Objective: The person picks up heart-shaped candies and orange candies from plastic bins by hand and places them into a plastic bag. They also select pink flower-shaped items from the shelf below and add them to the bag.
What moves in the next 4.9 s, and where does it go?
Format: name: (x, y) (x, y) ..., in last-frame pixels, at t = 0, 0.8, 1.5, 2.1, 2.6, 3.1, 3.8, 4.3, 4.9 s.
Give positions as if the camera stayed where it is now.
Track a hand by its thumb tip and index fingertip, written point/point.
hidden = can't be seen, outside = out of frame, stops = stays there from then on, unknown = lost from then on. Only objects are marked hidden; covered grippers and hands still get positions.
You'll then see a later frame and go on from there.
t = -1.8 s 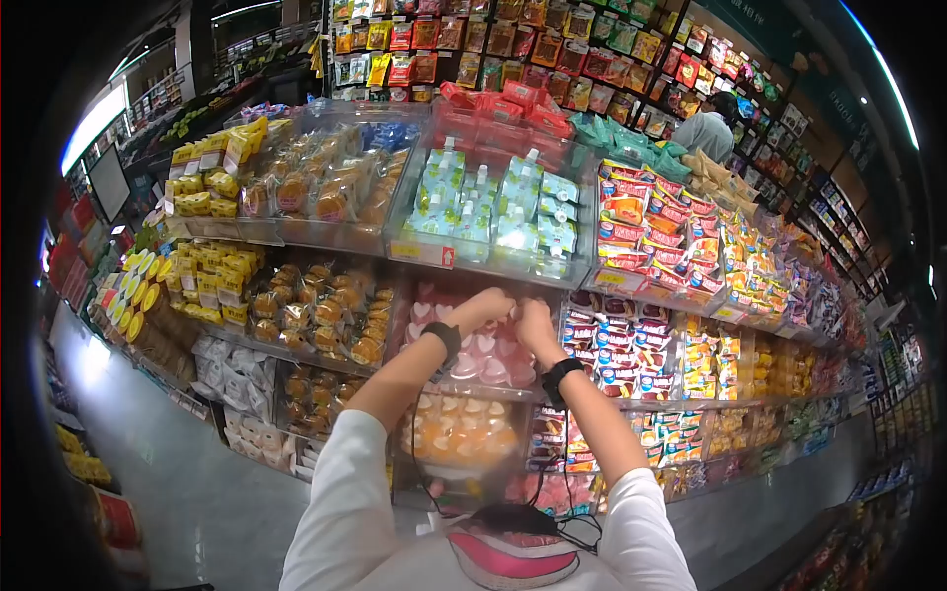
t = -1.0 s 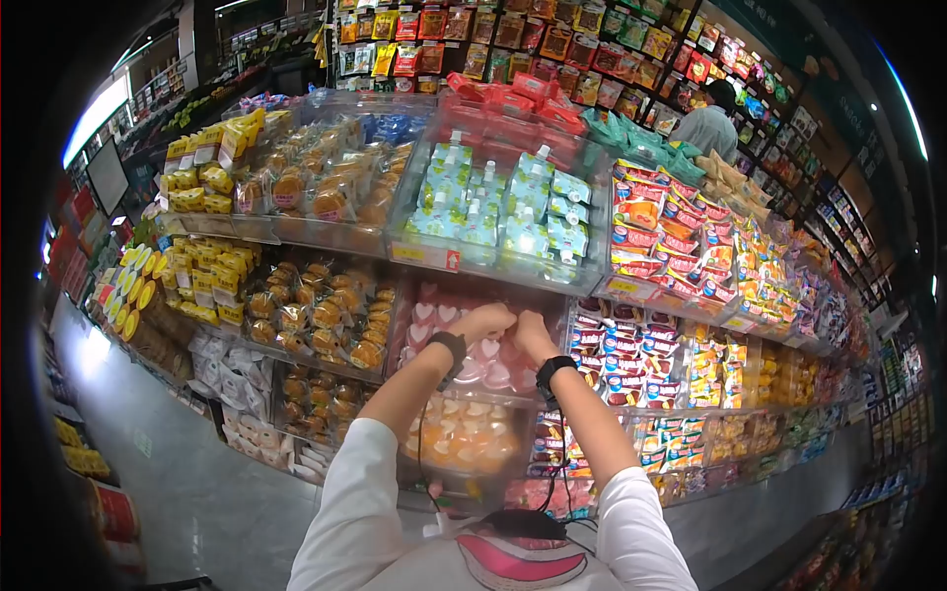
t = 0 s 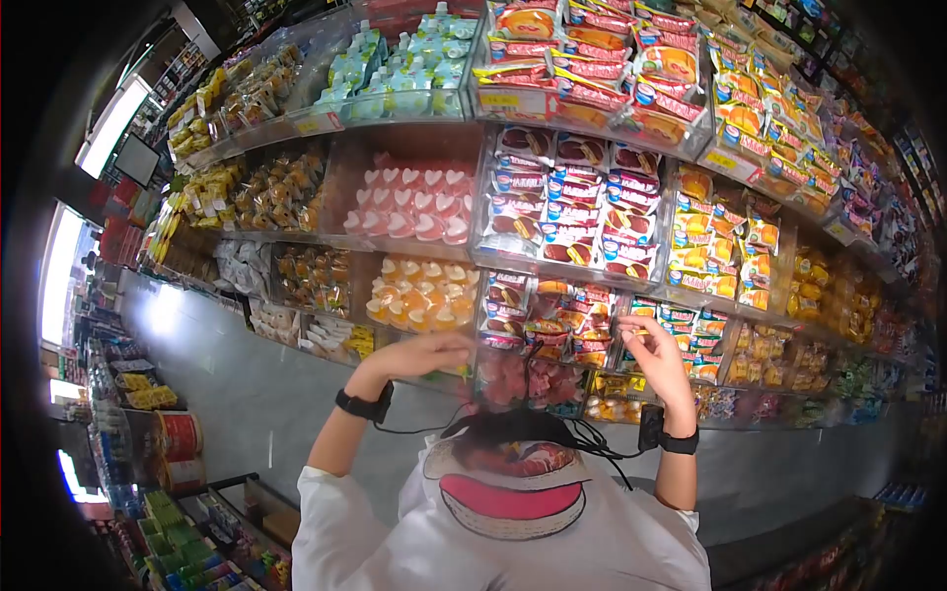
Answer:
pink heart-shaped jelly cup: hidden hidden hidden (542, 348) (418, 247) (395, 177) (438, 153) hidden hidden
left hand: (465, 357)/(475, 349) (541, 315)/(532, 301) (543, 328)/(541, 310) (547, 376)/(559, 341) (381, 269)/(398, 231) (361, 186)/(390, 167) (432, 145)/(444, 157) (462, 147)/(472, 152) (451, 146)/(461, 155)
right hand: (627, 336)/(623, 322) (537, 309)/(534, 296) (543, 319)/(546, 300) (539, 350)/(542, 326) (412, 268)/(417, 236) (392, 198)/(396, 164) (432, 169)/(442, 149) (445, 178)/(451, 168) (449, 171)/(458, 169)

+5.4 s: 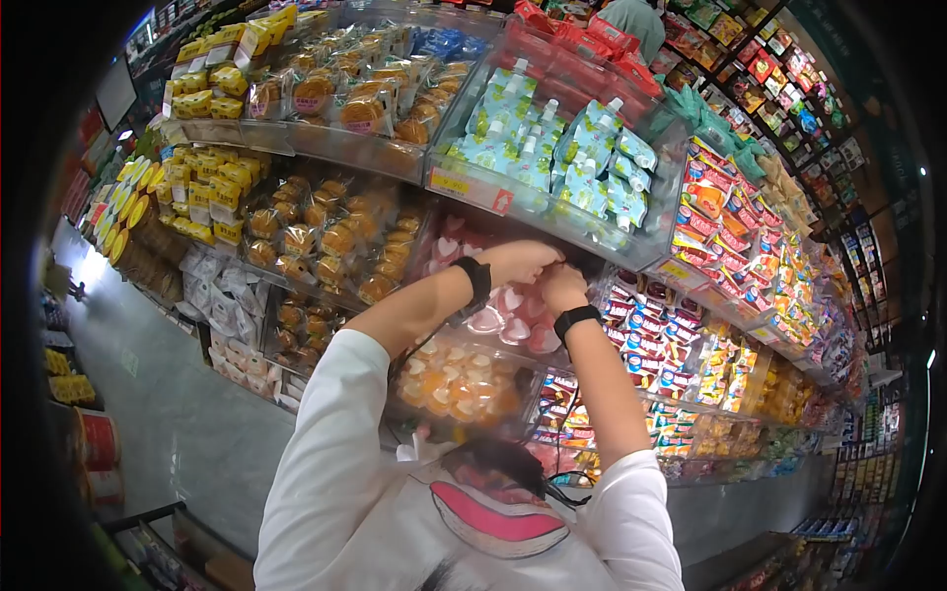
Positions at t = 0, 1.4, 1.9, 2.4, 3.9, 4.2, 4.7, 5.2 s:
pink heart-shaped jelly cup: hidden hidden hidden hidden (500, 258) (494, 235) hidden hidden
left hand: (556, 262)/(558, 270) (531, 463)/(525, 461) (566, 466)/(555, 457) (568, 472)/(566, 465) (509, 262)/(506, 270) (489, 228)/(492, 233) (486, 214)/(487, 218) (478, 226)/(486, 222)
right hand: (536, 284)/(549, 277) (570, 469)/(573, 456) (565, 467)/(575, 456) (572, 462)/(577, 462) (519, 267)/(512, 248) (505, 235)/(497, 218) (481, 231)/(482, 234) (473, 235)/(477, 242)

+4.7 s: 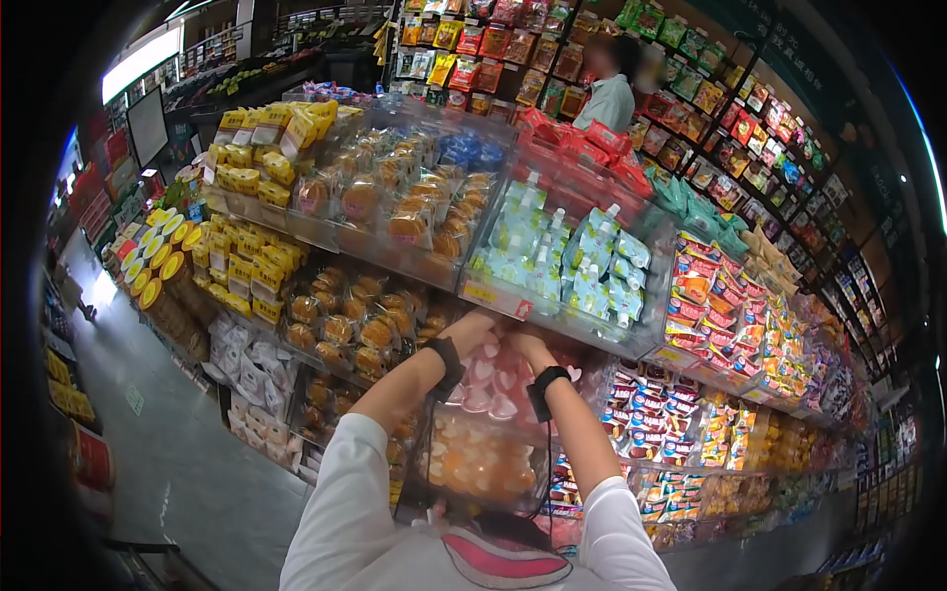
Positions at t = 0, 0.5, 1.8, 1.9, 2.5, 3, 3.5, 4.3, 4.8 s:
pink heart-shaped jelly cup: hidden hidden hidden hidden hidden hidden hidden (527, 529) (642, 541)
left hand: (504, 314)/(505, 317) (497, 324)/(503, 320) (492, 313)/(497, 314) (490, 315)/(490, 317) (476, 489)/(494, 487) (534, 527)/(536, 527) (537, 526)/(533, 513) (527, 536)/(528, 524) (634, 558)/(639, 535)
right hand: (500, 328)/(500, 331) (492, 331)/(495, 338) (504, 351)/(499, 338) (509, 354)/(500, 338) (654, 497)/(646, 479) (624, 544)/(616, 537) (541, 528)/(537, 520) (530, 531)/(527, 523) (646, 542)/(637, 523)

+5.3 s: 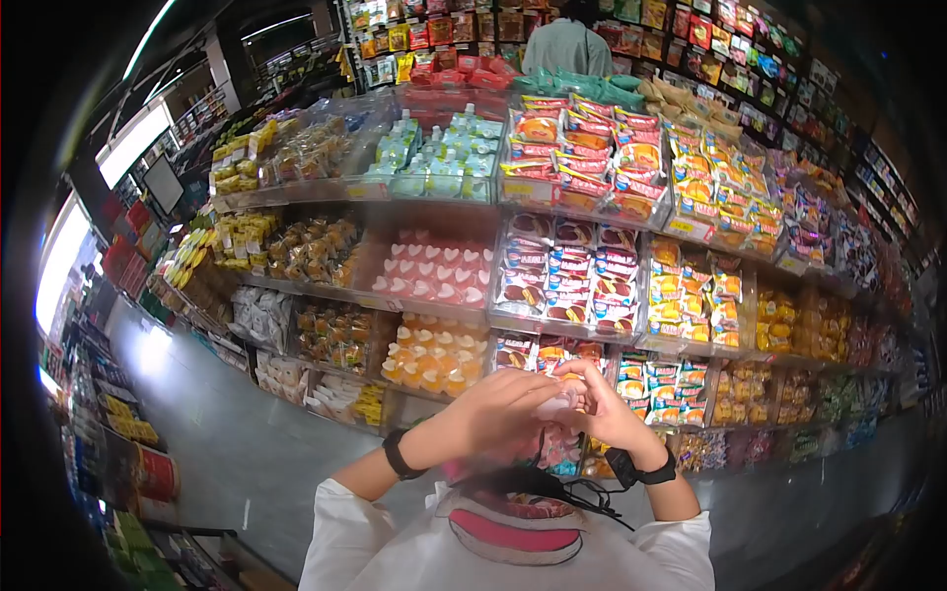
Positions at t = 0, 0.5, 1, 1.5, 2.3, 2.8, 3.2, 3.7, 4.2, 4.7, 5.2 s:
pink heart-shaped jelly cup: (571, 393) (484, 314) (422, 242) hidden hidden hidden hidden hidden hidden hidden hidden
left hand: (531, 426)/(565, 390) (460, 343)/(464, 310) (412, 250)/(415, 229) (408, 225)/(412, 217) (412, 228)/(418, 231) (431, 238)/(430, 236) (438, 239)/(437, 242) (405, 235)/(411, 237) (421, 371)/(418, 369) (484, 460)/(485, 456) (528, 457)/(529, 447)
right hand: (564, 421)/(557, 374) (479, 330)/(485, 295) (425, 240)/(425, 233) (428, 227)/(433, 220) (435, 231)/(439, 236) (431, 242)/(439, 245) (439, 238)/(440, 241) (408, 242)/(403, 229) (506, 374)/(497, 360) (580, 456)/(583, 447) (548, 453)/(552, 436)

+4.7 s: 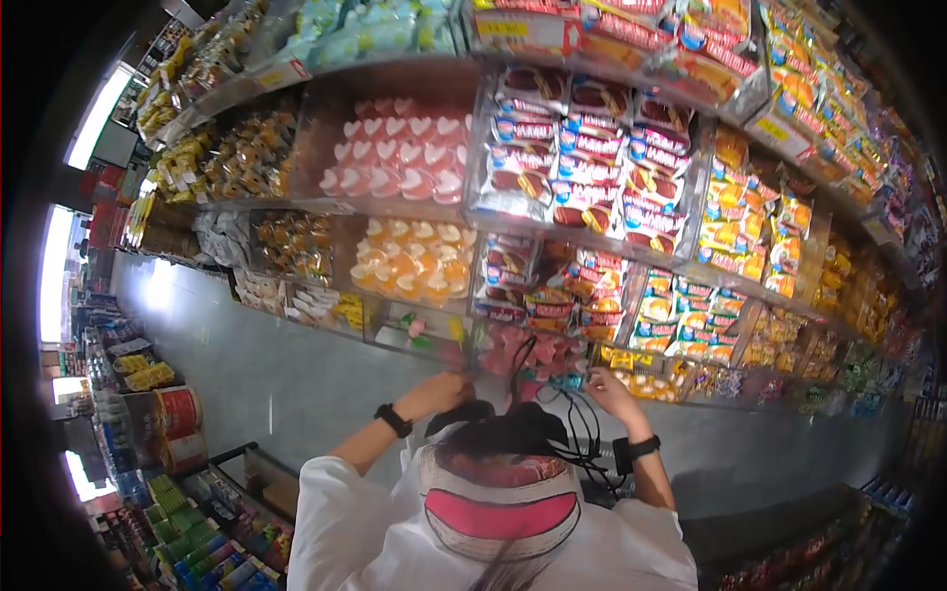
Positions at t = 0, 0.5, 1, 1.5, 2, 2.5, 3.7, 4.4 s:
pink heart-shaped jelly cup: hidden hidden hidden (519, 354) (424, 306) (331, 144) hidden hidden
left hand: (470, 392)/(472, 384) (527, 368)/(529, 355) (537, 360)/(531, 348) (511, 342)/(527, 359) (413, 291)/(441, 302) (321, 161)/(350, 154) (407, 102)/(415, 104) (387, 100)/(395, 110)
right hand: (585, 387)/(590, 372) (550, 368)/(556, 346) (542, 366)/(546, 340) (531, 378)/(517, 357) (440, 333)/(411, 313) (357, 155)/(324, 136) (413, 109)/(423, 98) (391, 112)/(386, 102)

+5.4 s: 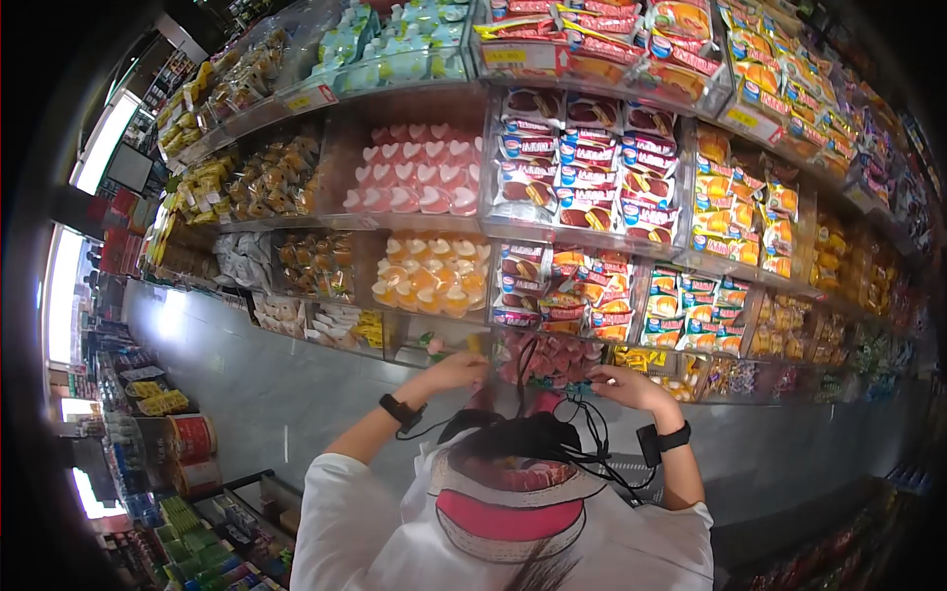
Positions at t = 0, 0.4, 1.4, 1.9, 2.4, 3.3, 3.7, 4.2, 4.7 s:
pink heart-shaped jelly cup: hidden hidden hidden hidden (372, 213) (459, 124) hidden hidden hidden
left hand: (485, 369)/(490, 371) (517, 367)/(519, 361) (535, 370)/(533, 350) (470, 380)/(483, 350) (355, 234)/(360, 195) (461, 125)/(465, 113) (436, 102)/(439, 102) (447, 119)/(460, 113) (365, 149)/(384, 152)
right hand: (595, 390)/(591, 378) (550, 386)/(547, 362) (519, 369)/(524, 348) (467, 369)/(459, 363) (376, 233)/(375, 203) (456, 115)/(456, 114) (457, 126)/(457, 129) (443, 130)/(452, 117) (379, 149)/(383, 140)

